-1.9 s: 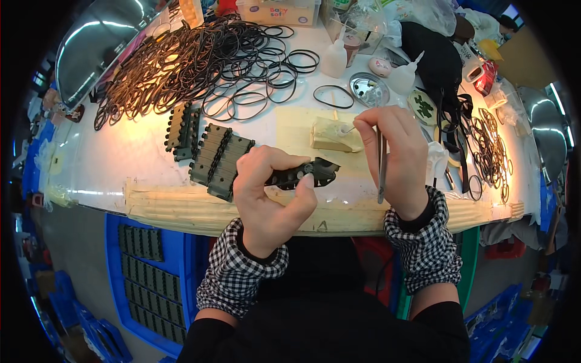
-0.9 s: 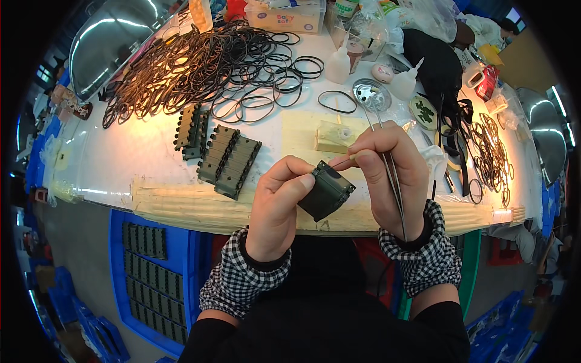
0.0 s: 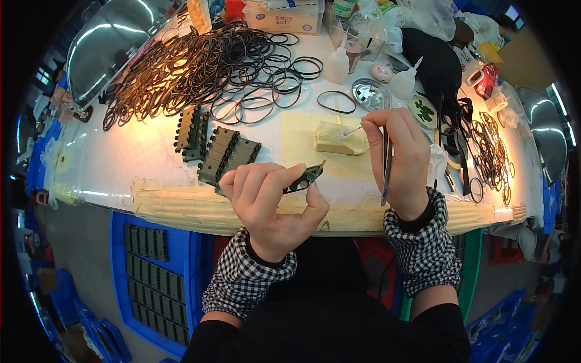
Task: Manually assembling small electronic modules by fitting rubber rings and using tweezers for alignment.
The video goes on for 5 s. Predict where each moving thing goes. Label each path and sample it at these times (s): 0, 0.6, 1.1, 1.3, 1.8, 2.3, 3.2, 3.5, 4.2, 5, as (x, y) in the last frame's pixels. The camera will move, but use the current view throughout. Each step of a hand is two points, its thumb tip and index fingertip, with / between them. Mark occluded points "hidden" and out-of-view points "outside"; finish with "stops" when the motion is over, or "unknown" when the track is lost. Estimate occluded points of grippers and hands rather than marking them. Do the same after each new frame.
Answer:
green model tank chassis: (298, 179) (304, 182) (313, 184) (311, 186) (310, 195) (280, 160) (308, 192) (315, 179) (174, 177) (132, 166)
metal tweezers: (387, 165) (360, 191) (366, 195) (366, 195) (391, 191) (385, 186) (363, 204) (374, 193) (406, 193) (423, 217)
left hand: (304, 189)/(299, 171) (304, 194)/(301, 174) (311, 196)/(310, 178) (309, 197)/(308, 179) (311, 210)/(302, 178) (280, 175)/(285, 164) (312, 204)/(305, 167) (317, 191)/(292, 152) (173, 198)/(166, 198) (173, 139)/(157, 144)
right hand: (365, 125)/(371, 122) (334, 179)/(332, 158) (335, 188)/(334, 170) (336, 188)/(332, 170) (354, 196)/(355, 184) (351, 178)/(352, 159) (322, 197)/(327, 167) (328, 184)/(332, 156) (368, 198)/(373, 168) (399, 204)/(395, 174)

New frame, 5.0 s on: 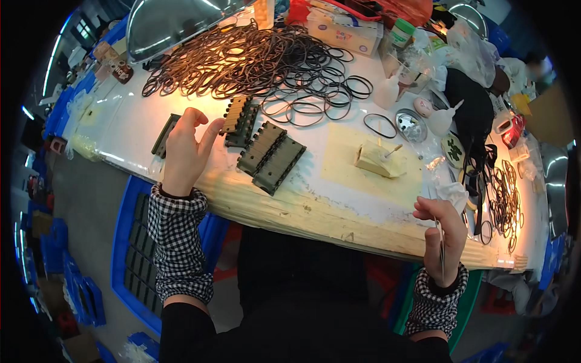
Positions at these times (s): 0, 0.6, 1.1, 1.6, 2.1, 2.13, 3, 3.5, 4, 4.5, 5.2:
green model tank chassis: (236, 114) (197, 112) (244, 191) (343, 223) (318, 229) (318, 229) (318, 238) (321, 239) (315, 233) (321, 230) (314, 225)
metal tweezers: (441, 243) (519, 206) (502, 210) (460, 219) (434, 206) (434, 206) (426, 210) (411, 233) (415, 221) (422, 219) (427, 208)
black rubber track ring: hidden hidden hidden (409, 220) (371, 214) (372, 214) (381, 210) (371, 227) (368, 231) (373, 222) (371, 212)
left hand: (219, 122)/(200, 123) (187, 124)/(186, 104) (235, 207)/(230, 155) (340, 255)/(367, 216) (311, 255)/(349, 200) (310, 255)/(348, 199) (303, 263)/(352, 212) (308, 262)/(355, 212) (296, 256)/(347, 200) (310, 255)/(351, 199) (298, 242)/(339, 185)
right hand: (423, 228)/(423, 201) (516, 198)/(518, 199) (508, 177)/(510, 174) (430, 222)/(422, 221) (398, 207)/(389, 199) (397, 207)/(388, 199) (394, 197)/(387, 192) (373, 223)/(371, 200) (379, 217)/(372, 215) (387, 208)/(387, 207) (392, 205)/(379, 204)

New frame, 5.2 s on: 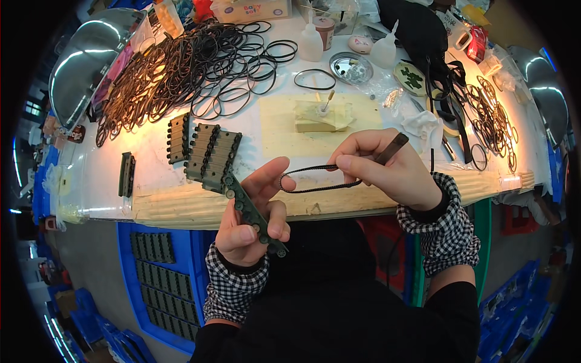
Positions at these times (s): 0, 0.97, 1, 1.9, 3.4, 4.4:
green model tank chassis: (253, 214) (269, 209) (272, 212) (253, 223) (292, 194) (294, 197)
metal tweezers: (388, 152) (380, 220) (375, 221) (374, 172) (346, 189) (351, 200)
black rubber track ring: (320, 178) (335, 182) (334, 177) (310, 193) (299, 194) (302, 195)
left hand: (245, 236)/(280, 160) (280, 222)/(294, 172) (282, 227)/(299, 177) (225, 225)/(285, 173) (276, 187)/(298, 172) (277, 189)/(299, 175)
right hand: (341, 163)/(330, 166) (345, 177)/(325, 165) (346, 175)/(325, 164) (325, 176)/(321, 163) (310, 178)/(311, 174) (312, 184)/(307, 173)

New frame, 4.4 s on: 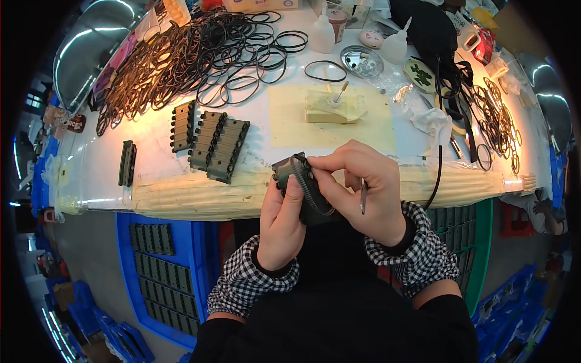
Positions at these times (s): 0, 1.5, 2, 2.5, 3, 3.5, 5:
green model tank chassis: (304, 188) (293, 189) (295, 191) (290, 194) (290, 194) (280, 200) (271, 194)
metal tweezers: (363, 193) (351, 215) (355, 225) (360, 228) (353, 241) (324, 262) (351, 260)
black rubber track ring: (312, 186) (295, 192) (301, 194) (305, 187) (306, 195) (292, 206) (278, 195)
left hand: (287, 180)/(310, 166) (265, 176)/(301, 168) (284, 183)/(305, 163) (303, 198)/(305, 172) (288, 192)/(305, 174) (274, 201)/(296, 185) (238, 175)/(260, 171)
right hand: (323, 175)/(319, 164) (314, 187)/(304, 167) (320, 193)/(308, 174) (311, 206)/(320, 198) (315, 216)/(327, 214) (301, 223)/(311, 220) (322, 226)/(313, 217)

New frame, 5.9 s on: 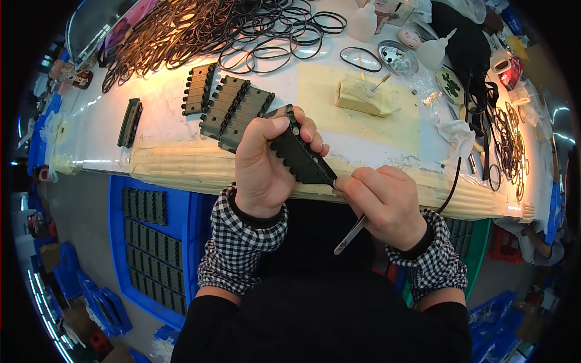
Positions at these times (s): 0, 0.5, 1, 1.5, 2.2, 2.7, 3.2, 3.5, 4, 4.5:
green model tank chassis: (300, 151) (294, 148) (294, 147) (291, 148) (293, 150) (292, 150) (292, 154) (291, 153) (280, 164) (292, 169)
metal tweezers: (352, 233) (369, 228) (338, 235) (367, 219) (361, 219) (367, 215) (356, 211) (352, 226) (360, 221) (385, 205)
black rubber track ring: (311, 152) (304, 148) (303, 146) (300, 147) (301, 148) (301, 149) (297, 153) (296, 152) (290, 162) (314, 162)
left hand: (275, 117)/(299, 116) (265, 113)/(286, 111) (266, 113)/(288, 114) (263, 113)/(286, 114) (263, 118)/(288, 117) (262, 118)/(287, 119) (254, 125)/(280, 123) (250, 126)/(276, 123) (261, 142)/(284, 141) (314, 174)/(313, 159)
right hand: (351, 197)/(344, 183) (333, 195)/(336, 186) (327, 187)/(334, 183) (329, 189)/(332, 179) (328, 189)/(334, 183) (327, 194)/(335, 181) (319, 198)/(331, 180) (322, 196)/(333, 182) (327, 195)/(335, 172) (325, 177)/(329, 166)

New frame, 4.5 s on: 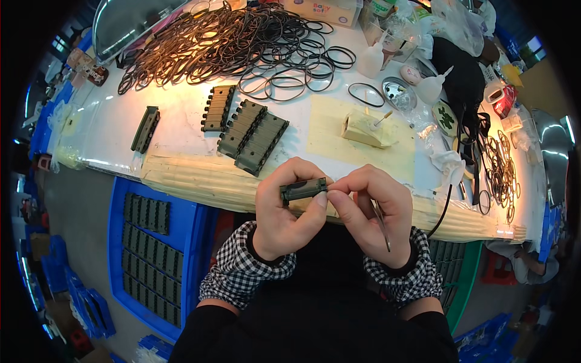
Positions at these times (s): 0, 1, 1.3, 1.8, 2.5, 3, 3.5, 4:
green model tank chassis: (303, 191) (306, 197) (309, 198) (312, 200) (322, 203) (328, 206) stops
metal tweezers: (381, 224) (380, 222) (383, 214) (404, 221) (408, 137) (421, 184) (413, 183) (432, 167)
thin glue applicator needle: (383, 118) (383, 118) (383, 118) (383, 118) (384, 119) (363, 158) (356, 161) (375, 142)
black rubber track ring: (322, 186) (325, 191) (327, 192) (319, 202) (323, 203) (330, 206) stops
left hand: (322, 196)/(321, 183) (324, 199)/(323, 186) (325, 199)/(324, 187) (300, 179)/(318, 177) (303, 170)/(320, 173) (311, 171)/(339, 175) (309, 173)/(348, 164) (310, 173)/(331, 178)
right hand: (331, 199)/(336, 190) (332, 200)/(336, 192) (334, 200)/(335, 195) (350, 192)/(352, 184) (388, 124)/(391, 112) (378, 151)/(369, 147) (368, 155)/(357, 156) (392, 129)/(387, 129)

